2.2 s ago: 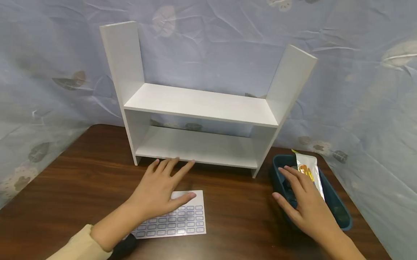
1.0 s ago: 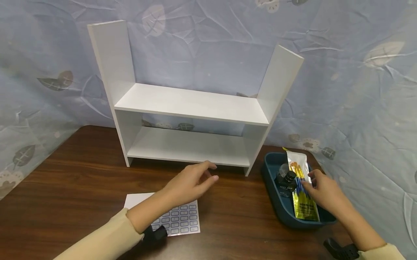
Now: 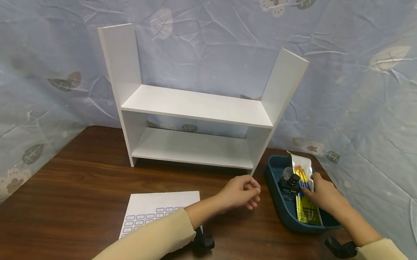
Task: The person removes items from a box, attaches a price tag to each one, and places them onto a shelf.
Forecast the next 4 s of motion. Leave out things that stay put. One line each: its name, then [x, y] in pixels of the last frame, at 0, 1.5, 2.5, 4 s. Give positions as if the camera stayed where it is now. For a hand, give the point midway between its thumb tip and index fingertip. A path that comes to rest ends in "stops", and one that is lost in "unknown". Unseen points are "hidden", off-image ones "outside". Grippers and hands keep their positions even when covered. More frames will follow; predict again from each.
pack of artist brushes: [304, 189] [305, 189] [306, 188] [313, 166]
left hand: [259, 190] [283, 201] [283, 201] [279, 200]
right hand: [307, 183] [309, 181] [309, 184] [315, 168]

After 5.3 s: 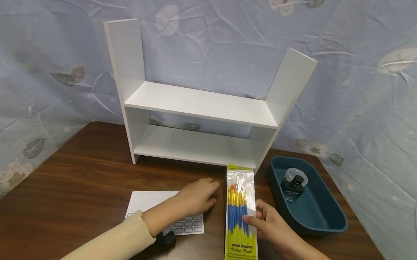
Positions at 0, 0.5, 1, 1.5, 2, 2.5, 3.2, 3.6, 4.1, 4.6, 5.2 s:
pack of artist brushes: [240, 214] [228, 218] [225, 217] [227, 218] [228, 235] stops
sheet of price labels: [169, 219] [169, 219] [169, 219] [167, 213] [167, 214] [170, 210] [188, 209] [197, 214] [209, 207] [213, 206] [218, 197]
left hand: [216, 195] [195, 195] [189, 197] [188, 198] [188, 196] [193, 181] [213, 180] [218, 184] [211, 194] [209, 197] [212, 192]
right hand: [243, 210] [231, 216] [231, 218] [234, 221] [239, 222] [241, 217] [229, 203] [227, 205] [238, 195] [242, 191] [248, 185]

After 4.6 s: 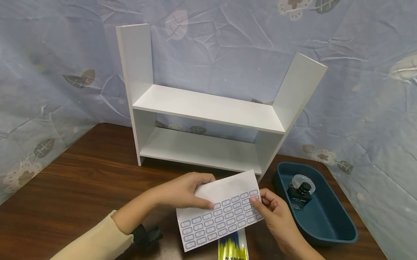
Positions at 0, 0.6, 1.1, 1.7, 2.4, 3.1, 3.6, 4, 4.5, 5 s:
sheet of price labels: [220, 210] [225, 201] [226, 204] [224, 208] [225, 207] [225, 214] [225, 214] [225, 214] [222, 213] [212, 213]
left hand: [215, 201] [218, 196] [224, 199] [226, 203] [229, 202] [231, 203] [230, 199] [229, 195] [226, 195] [213, 197]
right hand: [248, 196] [255, 190] [237, 202] [232, 205] [234, 203] [235, 205] [234, 206] [233, 207] [234, 207] [238, 204]

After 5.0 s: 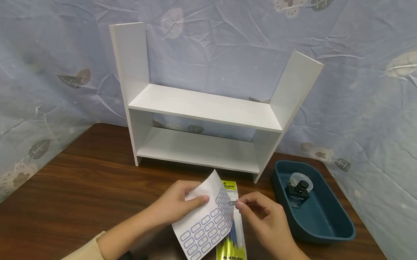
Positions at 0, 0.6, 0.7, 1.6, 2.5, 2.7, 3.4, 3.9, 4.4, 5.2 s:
pack of artist brushes: [235, 231] [235, 231] [235, 231] [235, 231] [235, 231] [235, 231] [235, 231] [235, 231] [235, 231] [229, 225]
sheet of price labels: [208, 213] [185, 207] [181, 207] [172, 211] [171, 205] stops
small blue-bordered price sticker: [233, 203] [239, 204] [239, 205] [240, 207] [240, 208] [240, 207] [238, 207] [233, 214] [231, 216] [230, 216]
left hand: [210, 197] [184, 189] [180, 187] [158, 202] [171, 198] [182, 198] [207, 204] [212, 206] [213, 205] [216, 207]
right hand: [235, 204] [240, 203] [240, 203] [242, 206] [242, 207] [241, 206] [240, 207] [234, 214] [233, 216] unknown

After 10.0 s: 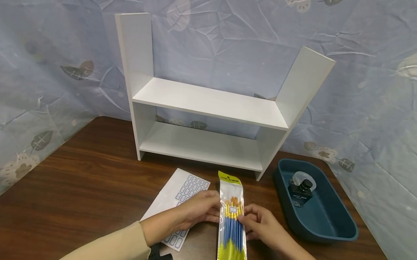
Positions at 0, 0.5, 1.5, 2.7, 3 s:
pack of artist brushes: [232, 220] [231, 218] [232, 208] [228, 139] [225, 120]
small blue-bordered price sticker: [233, 210] [233, 207] [235, 195] [230, 124] [227, 102]
left hand: [223, 204] [221, 202] [224, 198] [218, 129] [215, 108]
right hand: [237, 214] [236, 215] [242, 207] [239, 139] [238, 117]

